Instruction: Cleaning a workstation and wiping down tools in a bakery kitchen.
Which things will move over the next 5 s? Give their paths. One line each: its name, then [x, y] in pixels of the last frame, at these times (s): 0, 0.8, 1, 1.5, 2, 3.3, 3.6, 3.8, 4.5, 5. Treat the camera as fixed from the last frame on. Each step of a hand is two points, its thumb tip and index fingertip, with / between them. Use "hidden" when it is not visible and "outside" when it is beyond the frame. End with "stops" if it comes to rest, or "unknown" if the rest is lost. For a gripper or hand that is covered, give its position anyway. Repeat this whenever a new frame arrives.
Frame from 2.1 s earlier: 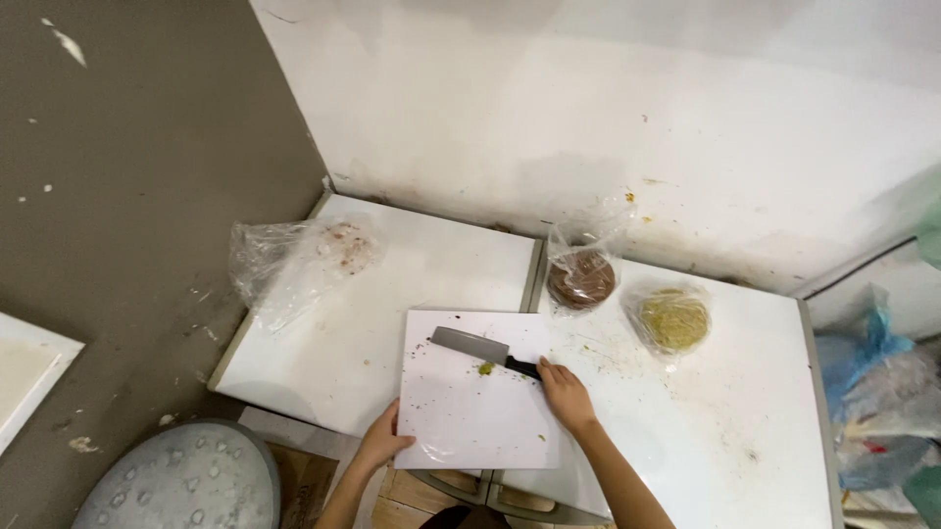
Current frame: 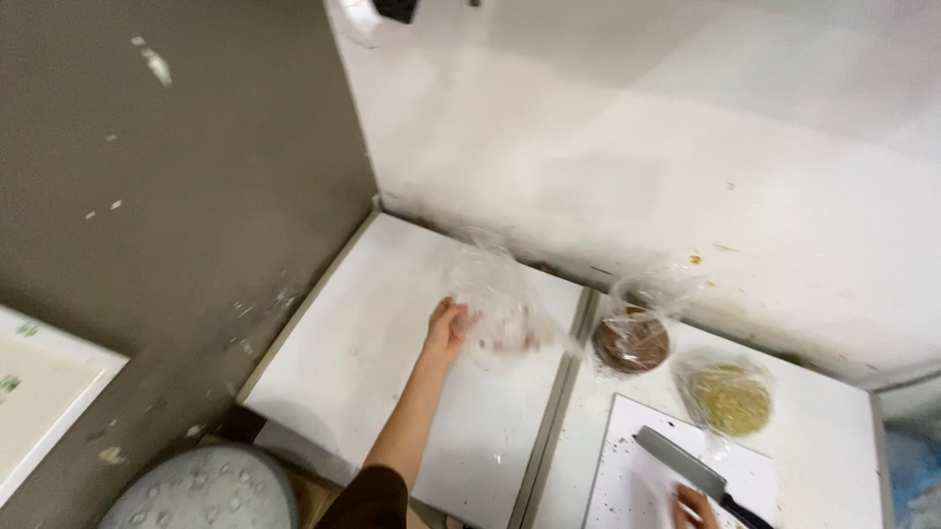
empty clear plastic bag with crumbs: [503, 301] [687, 506] outside outside [837, 412] [841, 397] stops
clear bag of chocolate cake layers: [631, 338] [631, 338] [631, 338] [631, 338] [631, 338] [631, 338] [622, 358] [661, 365] outside outside
left hand: [462, 311]/[453, 304] outside/[694, 506] outside outside/[826, 528] [668, 503]/[625, 459] [684, 352]/[670, 319] [665, 324]/[646, 325] [732, 333]/[710, 341] outside/[674, 492] outside/[660, 510]
right hand: [657, 493]/[668, 479] [671, 510]/[671, 490] outside/[692, 523] outside [844, 426]/[847, 404] unknown

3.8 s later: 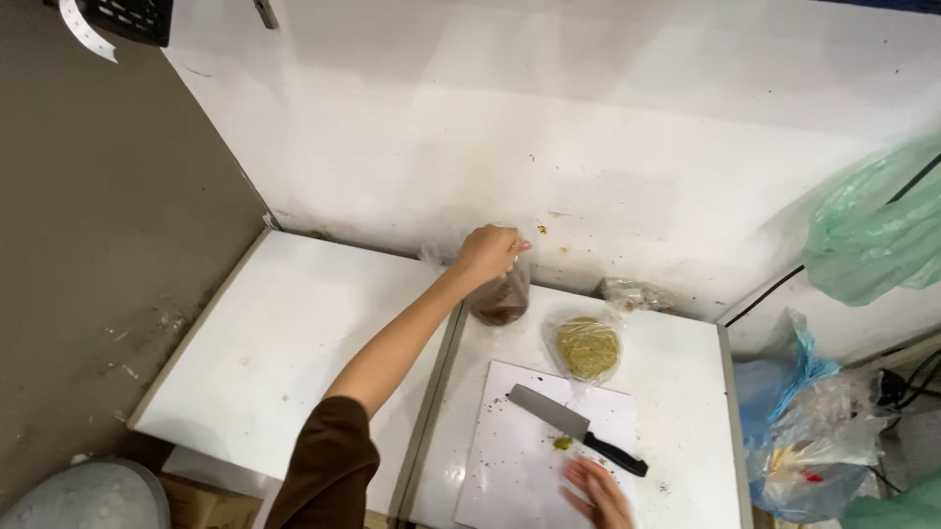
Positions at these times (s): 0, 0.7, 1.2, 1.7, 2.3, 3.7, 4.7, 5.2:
black-handled kitchen knife: [576, 429] [576, 429] [576, 429] [576, 429] [576, 429] [583, 430] [588, 499] [613, 505]
clear bag of chocolate cake layers: [497, 294] [497, 435] [480, 456] [447, 447] [469, 438] [537, 314] stops
round chocolate cake layer: hidden [504, 426] [490, 449] [452, 440] [453, 443] [531, 488] [543, 467] [551, 465]
left hand: [522, 248]/[510, 258] [472, 446]/[483, 381] [489, 508]/[486, 404] [464, 486]/[460, 406] [440, 435]/[455, 427] [535, 477]/[524, 449] [541, 453]/[511, 412] [570, 472]/[518, 405]
right hand: [593, 474]/[581, 460] [568, 425]/[515, 406] [541, 444]/[508, 441] [464, 416]/[476, 397] [492, 421]/[515, 406] [618, 466]/[618, 437] outside/[595, 504] outside/[612, 513]

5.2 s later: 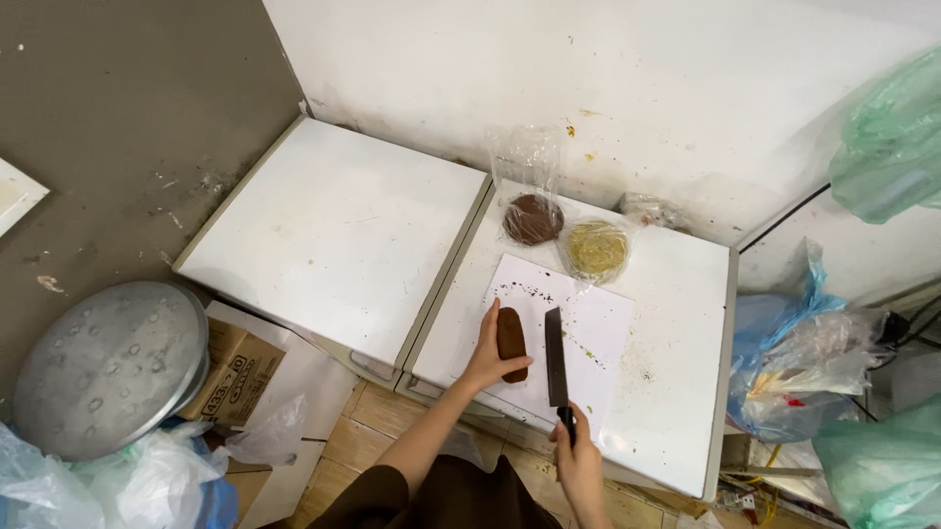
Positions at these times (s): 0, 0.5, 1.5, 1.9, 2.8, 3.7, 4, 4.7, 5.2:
black-handled kitchen knife: [559, 379] [580, 362] [678, 424] outside outside [539, 379] [541, 356] [545, 358] [538, 347]
left hand: [532, 361]/[495, 298] [529, 354]/[512, 294] [558, 398]/[563, 333] [705, 483]/[766, 501] [684, 489]/[681, 492] [518, 328]/[521, 301] [518, 324]/[518, 299] [526, 355]/[512, 301] [524, 345]/[498, 307]
right hand: [558, 424]/[567, 404] [580, 399]/[586, 379] [661, 471]/[689, 451] outside outside [532, 408]/[526, 424] [531, 383]/[527, 398] [545, 385]/[545, 402] [535, 366]/[533, 380]

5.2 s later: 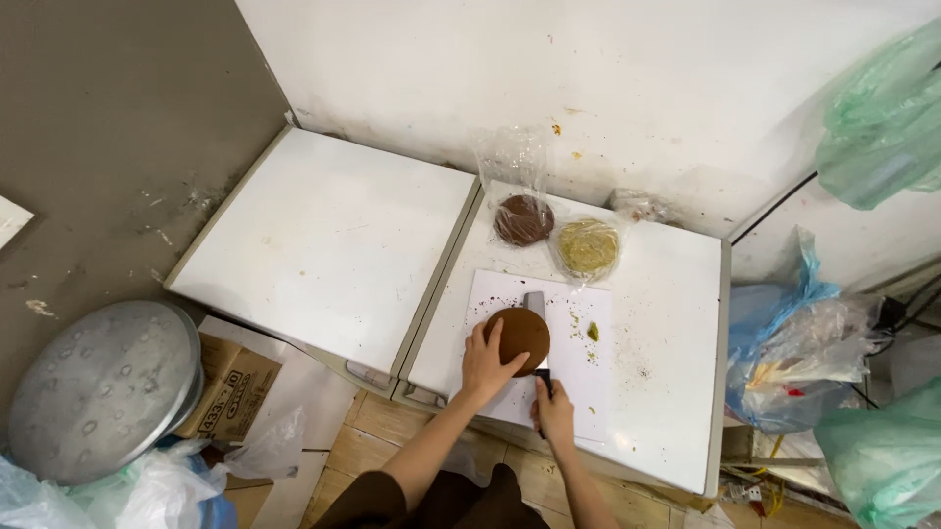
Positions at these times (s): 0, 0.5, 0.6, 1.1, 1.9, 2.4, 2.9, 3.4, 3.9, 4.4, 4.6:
black-handled kitchen knife: [541, 361] [567, 427] [561, 441] [549, 374] [547, 400] [557, 396] [556, 402] [563, 418] [539, 384] [524, 396] [529, 401]
round chocolate cake layer: [516, 341] [520, 354] [520, 355] [504, 353] [518, 360] stops
left hand: [526, 358]/[498, 319] [527, 383]/[506, 321] [529, 382]/[507, 320] [497, 384]/[467, 345] [523, 389]/[509, 339] [526, 401]/[523, 345] [518, 367]/[519, 359] [520, 347]/[512, 322] [512, 347]/[500, 325] [512, 355]/[491, 332] [544, 385]/[497, 334]
right hand: [539, 378]/[538, 392] [577, 469]/[576, 477] [569, 479]/[567, 481] [556, 400]/[558, 417] [548, 426]/[546, 442] [562, 423]/[563, 439] [556, 428]/[554, 441] [569, 447]/[566, 461] [540, 404]/[539, 419] [526, 414]/[524, 430] [526, 415]/[525, 424]

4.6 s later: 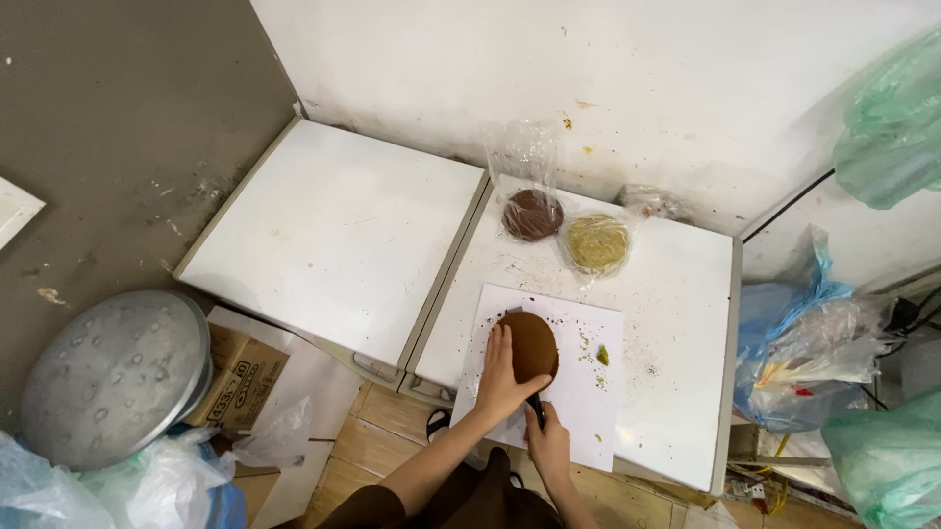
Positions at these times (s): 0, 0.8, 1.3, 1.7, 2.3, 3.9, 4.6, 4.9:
white square cutting board: [541, 375] [541, 375] [546, 364] [561, 349] [561, 349] hidden hidden hidden
black-handled kitchen knife: [531, 392] [628, 430] [618, 415] [603, 376] [577, 360] hidden hidden hidden
round chocolate cake layer: [525, 348] [527, 354] [534, 332] [534, 332] [570, 323] hidden hidden hidden
left hand: [546, 376]/[501, 325] [516, 339]/[504, 318] [505, 438]/[486, 369] [520, 359]/[487, 301] [534, 350]/[530, 325] outside outside outside
right hand: [527, 405]/[526, 415] [618, 475]/[623, 478] [607, 457]/[611, 451] [599, 421]/[609, 417] [565, 409]/[586, 395] outside outside outside

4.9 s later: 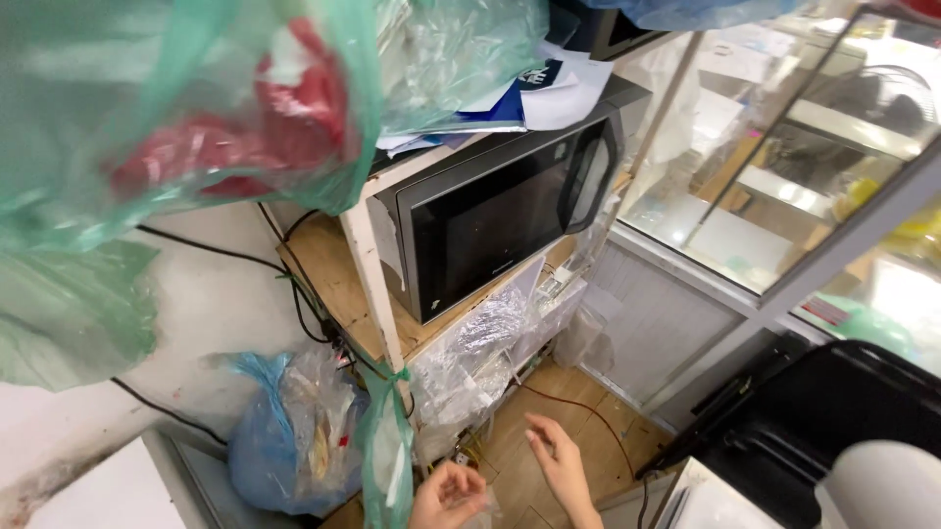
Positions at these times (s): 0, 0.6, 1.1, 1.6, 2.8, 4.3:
left hand: [478, 500]/[463, 476] outside outside outside outside outside
right hand: [526, 438]/[525, 420] outside outside outside outside outside

